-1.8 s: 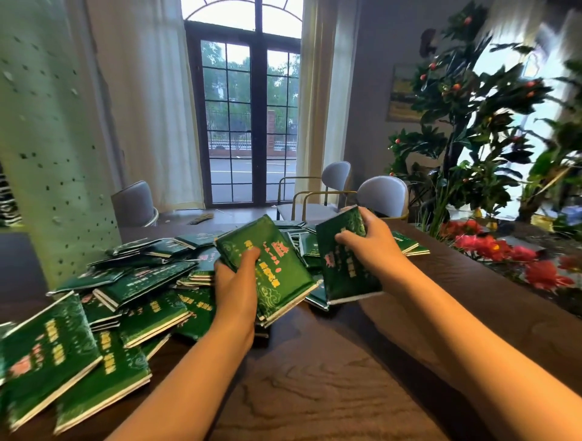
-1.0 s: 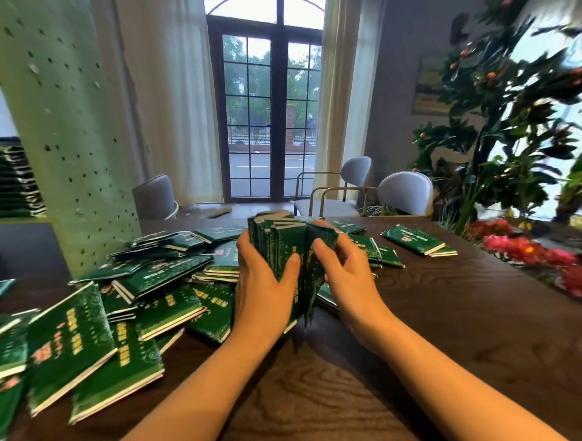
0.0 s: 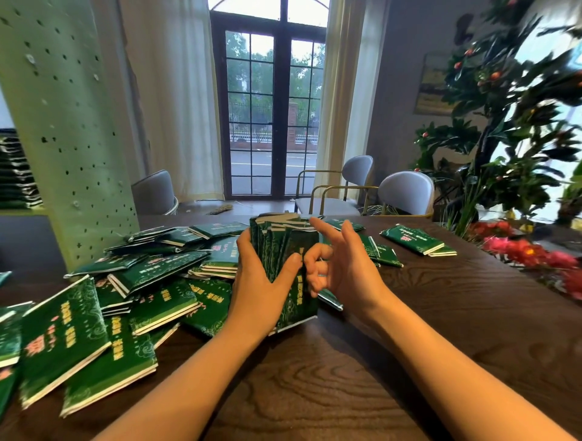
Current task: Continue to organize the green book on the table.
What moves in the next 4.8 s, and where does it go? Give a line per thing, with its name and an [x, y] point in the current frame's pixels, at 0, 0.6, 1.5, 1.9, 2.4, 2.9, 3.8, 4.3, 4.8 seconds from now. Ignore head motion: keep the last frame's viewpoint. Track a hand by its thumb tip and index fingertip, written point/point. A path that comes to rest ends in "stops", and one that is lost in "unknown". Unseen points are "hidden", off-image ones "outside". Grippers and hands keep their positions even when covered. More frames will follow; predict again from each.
stack of green booklets: [284, 268] [276, 265] [270, 265] [272, 265] [285, 285] [305, 281] [316, 290] [316, 293] [306, 281]
green booklet: [298, 277] [284, 260] [277, 259] [278, 259] hidden hidden hidden hidden hidden
green booklet: [330, 298] [336, 288] [341, 293] [345, 261] [325, 273] [307, 288] [316, 304] [317, 307] [307, 288]
left hand: [297, 254]/[262, 225] [264, 232]/[246, 233] [256, 231]/[232, 237] [259, 229]/[229, 232] [289, 236]/[263, 245] [319, 263]/[284, 236] [338, 287]/[305, 237] [325, 294]/[302, 256] [331, 270]/[306, 248]
right hand: [341, 221]/[305, 216] [328, 274]/[324, 268] [330, 281]/[338, 231] [346, 233]/[334, 229] [321, 242]/[314, 220] [308, 236]/[314, 216] [341, 230]/[330, 208] [340, 233]/[324, 220] [324, 208]/[319, 201]

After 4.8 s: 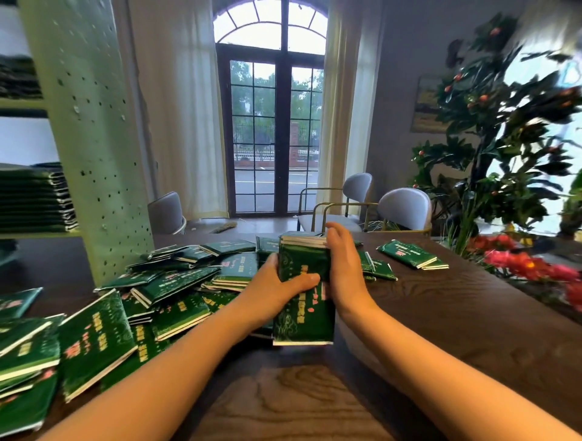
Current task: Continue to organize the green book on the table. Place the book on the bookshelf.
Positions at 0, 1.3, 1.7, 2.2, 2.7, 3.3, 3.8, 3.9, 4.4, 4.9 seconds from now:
stack of green booklets: [305, 291] [7, 166] outside outside outside outside outside outside stops
bundle of green booklets: [176, 285] [176, 285] [176, 285] [176, 285] [176, 285] [176, 285] [176, 285] [176, 285] [176, 285] [186, 278]
left hand: [326, 281]/[305, 262] outside outside outside outside outside outside outside [89, 208]/[84, 221] [214, 290]/[197, 259]
right hand: [319, 228]/[315, 221] outside outside outside outside outside outside outside [120, 247]/[118, 235] [244, 303]/[237, 267]

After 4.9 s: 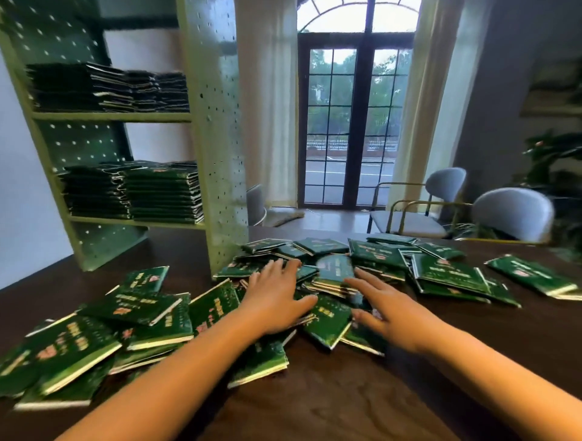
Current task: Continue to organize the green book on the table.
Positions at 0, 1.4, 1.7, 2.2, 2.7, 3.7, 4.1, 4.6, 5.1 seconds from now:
bundle of green booklets: [289, 275] [317, 263] [325, 295] [325, 292] [332, 292] [310, 284] [330, 293] [328, 290] [302, 275]
green booklet: hidden [370, 277] [382, 271] [383, 269] [334, 288] [309, 280] [330, 292] hidden hidden
green booklet: [366, 336] [366, 336] [366, 336] [366, 336] [366, 336] [387, 312] [387, 282] [331, 287] [303, 272]
left hand: [317, 293]/[298, 258] [313, 252]/[317, 275] [319, 268]/[324, 274] [307, 274]/[315, 272] [329, 268]/[332, 269] [310, 270]/[305, 272] [325, 285]/[330, 283] [324, 272]/[324, 268] [297, 259]/[292, 262]
right hand: [348, 310]/[339, 272] [378, 279]/[369, 275] [400, 263]/[397, 256] [392, 273]/[406, 262] [339, 299]/[356, 301] [389, 299]/[388, 262] [387, 281]/[388, 251] [347, 276]/[348, 247] [343, 226]/[344, 225]

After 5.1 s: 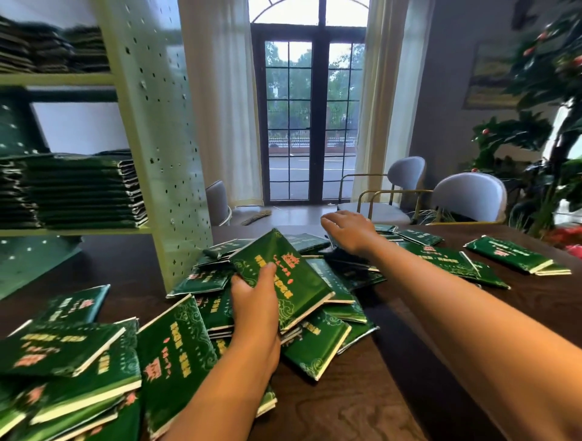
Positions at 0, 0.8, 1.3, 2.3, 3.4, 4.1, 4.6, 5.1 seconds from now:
bundle of green booklets: [281, 280] [293, 278] [328, 300] [338, 308] [349, 339] [352, 325] [310, 293] [314, 297]
green booklet: [283, 276] [293, 277] [337, 302] [351, 313] [361, 349] hidden hidden hidden
small heap of green booklets: [353, 257] [372, 290] [392, 301] [393, 290] hidden hidden hidden hidden
green booklet: hidden hidden hidden [400, 323] [381, 280] [353, 321] [310, 289] [314, 293]
green booklet: hidden hidden [387, 281] [387, 281] [387, 281] [387, 281] [387, 281] [392, 292]
left hand: [273, 261]/[266, 265] [285, 260]/[282, 260] [327, 278]/[323, 277] [337, 284]/[337, 281] [345, 298]/[364, 311] [357, 295]/[362, 301] [303, 266]/[315, 276] [309, 270]/[319, 281]
right hand: [321, 218]/[321, 216] [311, 275]/[310, 263] [398, 286]/[393, 259] [384, 300]/[412, 254] [407, 276]/[401, 238] [394, 259]/[376, 244] [371, 308]/[381, 266] [374, 301]/[383, 274]

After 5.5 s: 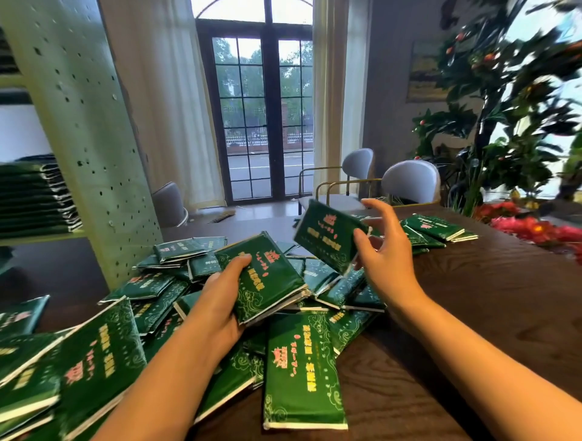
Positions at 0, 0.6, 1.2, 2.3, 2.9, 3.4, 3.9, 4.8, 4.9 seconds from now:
bundle of green booklets: [262, 279] [255, 276] [232, 263] [261, 275] [279, 298] [272, 294] [267, 286] [261, 272] [256, 271]
green booklet: [330, 235] [270, 260] [234, 260] [261, 272] hidden hidden hidden hidden hidden
green booklet: [303, 369] [303, 369] [302, 366] [337, 263] [302, 293] [318, 274] [318, 280] [260, 258] [253, 258]
green booklet: [344, 286] [344, 286] [344, 286] [344, 286] [344, 286] [344, 286] [344, 286] [344, 286] [330, 284]
left hand: [257, 254]/[267, 262] [246, 241]/[253, 253] [231, 239]/[229, 243] [261, 254]/[268, 262] [301, 259]/[286, 260] [282, 256]/[274, 257] [284, 252]/[261, 241] [248, 245]/[268, 255] [241, 239]/[265, 250]
right hand: [356, 228]/[359, 201] [290, 278]/[280, 233] [298, 320]/[295, 297] [334, 234]/[330, 212] [307, 254]/[309, 219] [318, 239]/[321, 216] [315, 243]/[314, 212] [333, 261]/[340, 246] [326, 276]/[345, 252]

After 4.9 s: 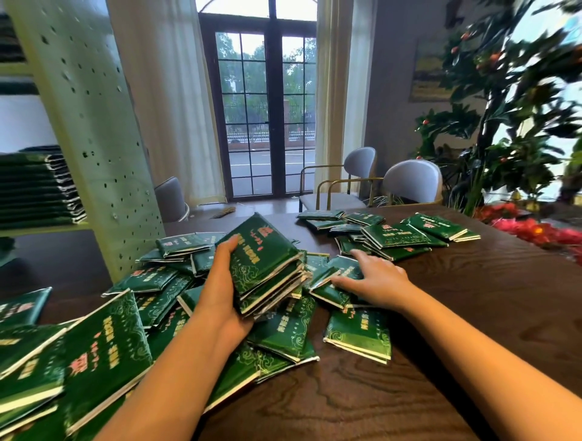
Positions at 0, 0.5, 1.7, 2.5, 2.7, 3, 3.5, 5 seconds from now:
bundle of green booklets: [261, 266] [257, 265] [270, 277] [258, 274] [265, 277] [277, 279] [262, 268] [257, 275]
green booklet: [335, 280] [361, 259] [313, 252] [304, 250] [285, 268] [282, 272] [263, 263] hidden
green booklet: [361, 292] [361, 292] [361, 292] [361, 292] [358, 290] [356, 287] [354, 284] [289, 265]
left hand: [247, 234]/[270, 245] [250, 238]/[267, 246] [283, 249]/[263, 243] [262, 221]/[232, 244] [278, 225]/[237, 240] [285, 251]/[269, 248] [260, 241]/[254, 247] [314, 249]/[239, 223]
right hand: [330, 273]/[348, 249] [362, 238]/[367, 230] [326, 242]/[333, 222] [317, 252]/[317, 219] [296, 268]/[299, 233] [290, 268]/[295, 237] [338, 282]/[353, 255] [307, 236]/[284, 226]

